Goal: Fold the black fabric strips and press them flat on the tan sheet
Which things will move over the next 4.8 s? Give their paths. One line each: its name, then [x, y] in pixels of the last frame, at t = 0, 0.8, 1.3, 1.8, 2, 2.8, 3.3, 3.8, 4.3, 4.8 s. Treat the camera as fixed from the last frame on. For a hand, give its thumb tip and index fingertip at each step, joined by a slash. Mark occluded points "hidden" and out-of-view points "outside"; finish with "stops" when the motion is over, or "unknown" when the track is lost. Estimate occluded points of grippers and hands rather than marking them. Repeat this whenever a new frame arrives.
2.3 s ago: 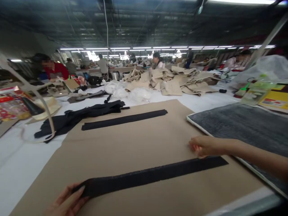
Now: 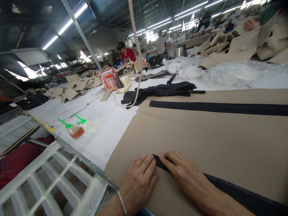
black fabric strip: [223, 187] [220, 184] [218, 182] [225, 185] [232, 187] [255, 197] [268, 203] [286, 211] outside outside
left hand: [160, 176]/[164, 162] [157, 173]/[162, 161] [157, 172]/[162, 161] [156, 172]/[162, 163] [156, 172]/[163, 164] [166, 172]/[172, 161] [171, 178]/[178, 163] [175, 181]/[181, 164] [206, 192]/[204, 171] [179, 171]/[184, 159]
right hand: [176, 166]/[167, 163] [179, 166]/[163, 159] [178, 167]/[161, 159] [180, 166]/[162, 154] [184, 167]/[170, 160] [188, 172]/[184, 174] [204, 178]/[195, 180] [215, 182]/[206, 186] [219, 187]/[210, 186] [220, 186]/[214, 189]

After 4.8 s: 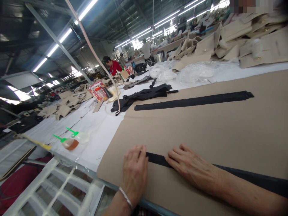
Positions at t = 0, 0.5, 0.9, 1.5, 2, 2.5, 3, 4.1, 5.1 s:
black fabric strip: [223, 170] [240, 175] [246, 176] [250, 183] [246, 182] [239, 181] [237, 179] [239, 181] [244, 183]
left hand: [151, 159]/[155, 149] [170, 169]/[178, 158] [168, 170]/[181, 158] [169, 171]/[191, 161] [218, 180]/[234, 171] [221, 187]/[241, 176] [219, 187]/[259, 181] outside outside
right hand: [180, 163]/[177, 166] [189, 166]/[189, 169] [202, 169]/[197, 171] [232, 178]/[224, 182] [251, 185]/[247, 189] [279, 196]/[274, 199] outside outside unknown

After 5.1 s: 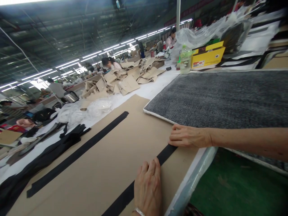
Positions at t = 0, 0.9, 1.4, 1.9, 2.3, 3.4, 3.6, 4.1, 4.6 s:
black fabric strip: [124, 199] [128, 195] [124, 199] [120, 204] [118, 208] outside outside outside outside
left hand: [156, 176]/[162, 159] [160, 173]/[166, 156] [161, 174]/[166, 157] [162, 176]/[166, 157] [158, 179]/[163, 161] [121, 208]/[123, 187] [124, 196]/[124, 183] [123, 195]/[130, 197] [124, 197]/[131, 201]
right hand: [181, 143]/[179, 146] [191, 137]/[184, 139] [194, 146]/[178, 145] [197, 143]/[180, 143] [185, 146]/[179, 141] [124, 197]/[133, 198] [120, 199]/[131, 197] [122, 197]/[135, 197] [132, 197]/[142, 200]

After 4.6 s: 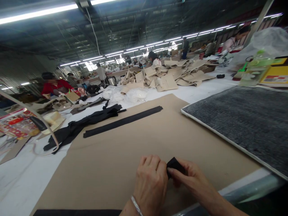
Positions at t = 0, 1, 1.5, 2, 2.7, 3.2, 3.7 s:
black fabric strip: [122, 212] [141, 204] [137, 205] [132, 191] [143, 187] [149, 182] [150, 182]
left hand: [167, 167]/[172, 173] [175, 163]/[179, 168] [171, 163]/[174, 156] [165, 187]/[171, 181] [184, 179]/[192, 168] [182, 179]/[193, 165] [189, 177]/[197, 163]
right hand: [174, 170]/[180, 178] [174, 168]/[182, 177] [181, 165]/[182, 174] [204, 161]/[205, 166] [207, 160]/[209, 163] stops

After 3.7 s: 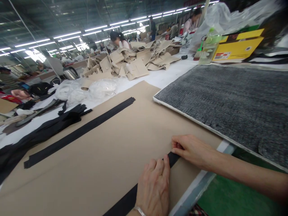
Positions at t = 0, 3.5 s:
black fabric strip: [122, 207] [102, 130]
left hand: [166, 176]/[173, 157] [29, 169]/[32, 169]
right hand: [182, 150]/[184, 153] [132, 105]/[134, 105]

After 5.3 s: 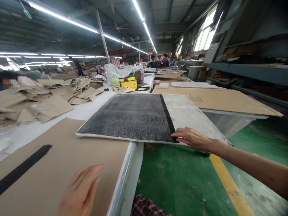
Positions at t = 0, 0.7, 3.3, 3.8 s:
black fabric strip: [167, 115] [174, 112] hidden outside
left hand: [114, 177]/[120, 164] [173, 145]/[181, 137] unknown
right hand: [183, 139]/[177, 138] [185, 140]/[185, 142] unknown

